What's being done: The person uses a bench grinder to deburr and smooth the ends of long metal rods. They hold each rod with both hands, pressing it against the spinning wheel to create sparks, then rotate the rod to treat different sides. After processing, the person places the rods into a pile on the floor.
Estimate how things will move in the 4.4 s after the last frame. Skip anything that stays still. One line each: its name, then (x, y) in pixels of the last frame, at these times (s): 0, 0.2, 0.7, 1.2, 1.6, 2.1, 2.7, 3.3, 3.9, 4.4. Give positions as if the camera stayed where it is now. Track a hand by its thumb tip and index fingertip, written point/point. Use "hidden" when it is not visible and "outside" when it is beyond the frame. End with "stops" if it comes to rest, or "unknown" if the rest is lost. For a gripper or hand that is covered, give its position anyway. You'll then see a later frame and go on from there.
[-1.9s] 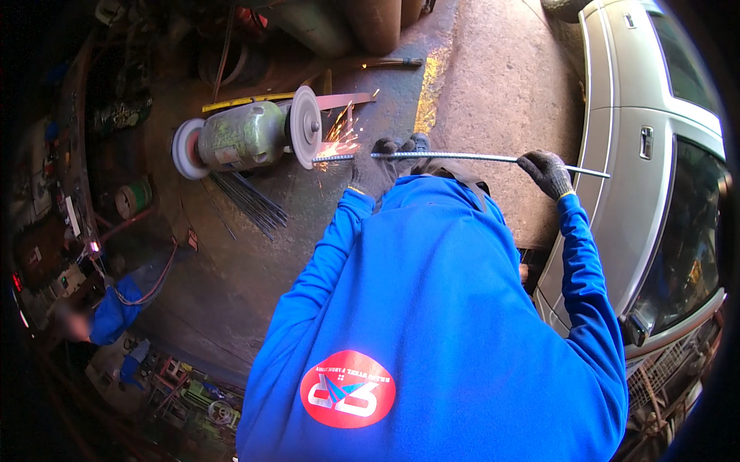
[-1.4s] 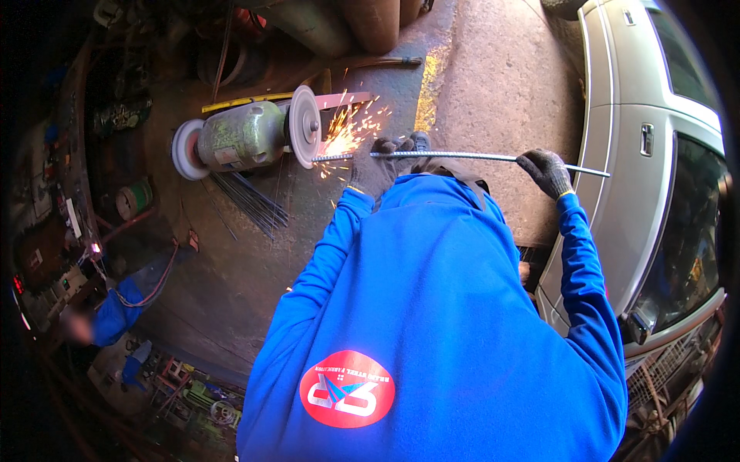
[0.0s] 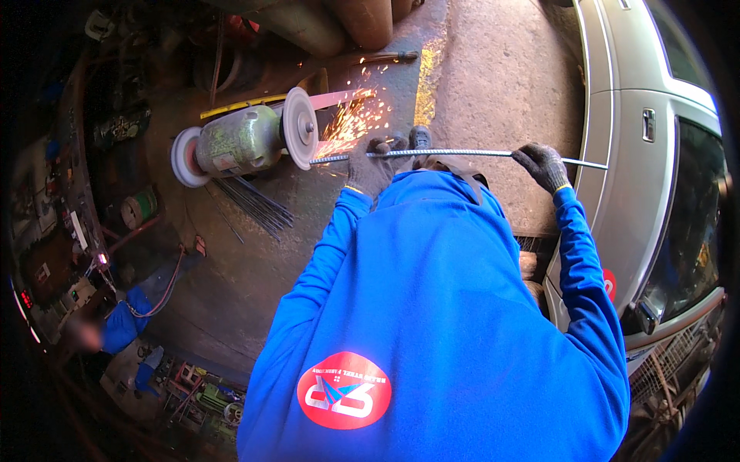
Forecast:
right hand: (517, 157)/(522, 156) (516, 156)/(522, 155) (513, 157)/(519, 155) (502, 156)/(510, 168) (487, 162)/(485, 159) (484, 159)/(483, 153) (482, 159)/(480, 153) (481, 166)/(482, 156) (485, 162)/(487, 156) (486, 165)/(488, 157)

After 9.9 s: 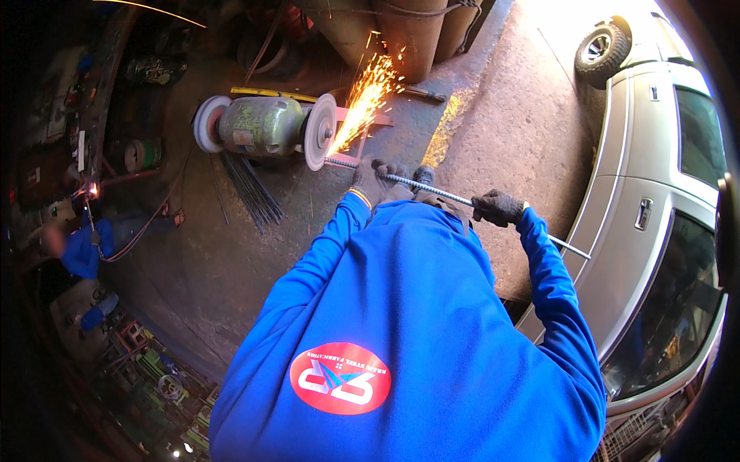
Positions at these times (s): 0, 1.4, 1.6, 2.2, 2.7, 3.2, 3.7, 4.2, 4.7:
long ribbed steel rod: (458, 199) (458, 194) (458, 194) (456, 201) (462, 193) (478, 197) (467, 195) (471, 190) (469, 187)
left hand: (373, 156)/(378, 163) (373, 157)/(378, 164) (373, 157)/(379, 163) (374, 158)/(382, 164) (431, 160)/(437, 168) (479, 189)/(483, 167) (454, 162)/(451, 151) (451, 141)/(450, 154) (441, 143)/(443, 150)
right hand: (473, 200)/(478, 220) (473, 200)/(471, 209) (473, 200)/(470, 210) (472, 202)/(468, 216) (477, 222)/(477, 219) (471, 214)/(468, 201) (480, 224)/(487, 211) (496, 223)/(502, 217) (502, 218)/(499, 230)

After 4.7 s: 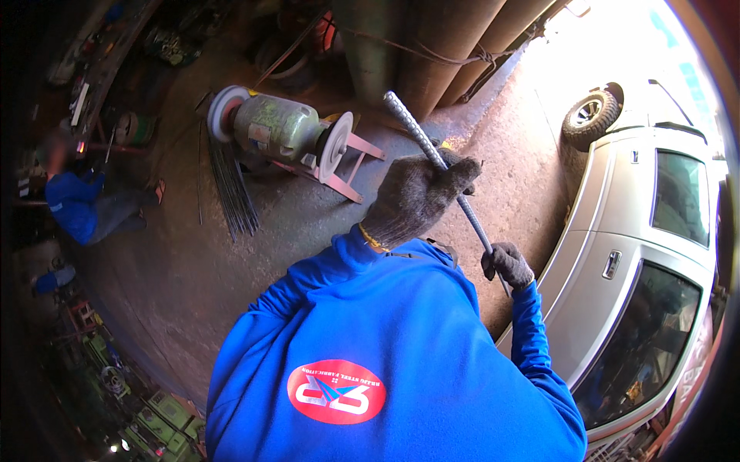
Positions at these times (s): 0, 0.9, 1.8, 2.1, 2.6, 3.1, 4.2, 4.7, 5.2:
long ribbed steel rod: (473, 219) (471, 215) (453, 229) (452, 232) (447, 231) (446, 230) (446, 244) (429, 269) (388, 301)
left hand: (472, 173)/(468, 180) (460, 174)/(461, 165) (375, 173)/(382, 189) (371, 176)/(378, 190) (368, 178)/(375, 191) (367, 177)/(370, 191) (369, 183)/(374, 194) (370, 184)/(376, 198) (351, 189)/(351, 203)
right hand: (492, 253)/(486, 264) (492, 256)/(488, 262) (468, 245)/(469, 235) (461, 242)/(460, 233) (456, 242)/(456, 235) (453, 241)/(454, 235) (457, 257)/(452, 256) (451, 310)/(458, 294) (396, 340)/(400, 331)

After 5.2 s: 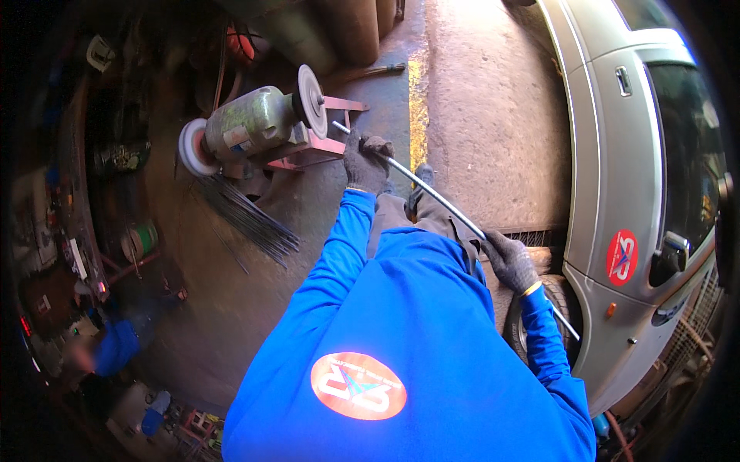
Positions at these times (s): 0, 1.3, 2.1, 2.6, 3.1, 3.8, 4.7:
long ribbed steel rod: (456, 211) (468, 221) (471, 216) (472, 216) (475, 214) (487, 202) (480, 207)
right hand: (486, 245)/(484, 235) (479, 233)/(471, 230) (487, 231)/(487, 242) (489, 240)/(473, 234) (489, 231)/(484, 220) (508, 224)/(500, 200) (499, 226)/(494, 214)

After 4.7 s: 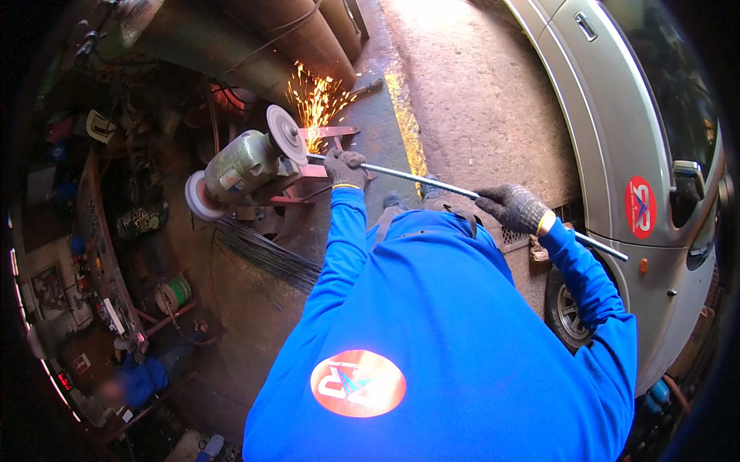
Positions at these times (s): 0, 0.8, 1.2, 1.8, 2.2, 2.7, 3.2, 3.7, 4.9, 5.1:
long ribbed steel rod: (462, 192) (481, 181) (484, 176) (505, 165) (499, 143) (481, 153) (487, 142) (460, 168) (454, 198) (453, 198)
left hand: (335, 147)/(336, 158) (460, 138)/(470, 155) (490, 146)/(487, 160) (564, 219)/(566, 159) (417, 134)/(422, 135) (454, 106)/(457, 102) (478, 94)/(484, 95) (390, 109)/(401, 118) (345, 155)/(351, 161) (345, 155)/(351, 161)
right hand: (481, 203)/(476, 194) (498, 202)/(500, 197) (482, 188)/(484, 183) (489, 165)/(489, 159) (534, 150)/(517, 149) (526, 180)/(504, 191) (522, 184)/(513, 186) (519, 211)/(512, 220) (495, 217)/(487, 221) (496, 218)/(489, 213)

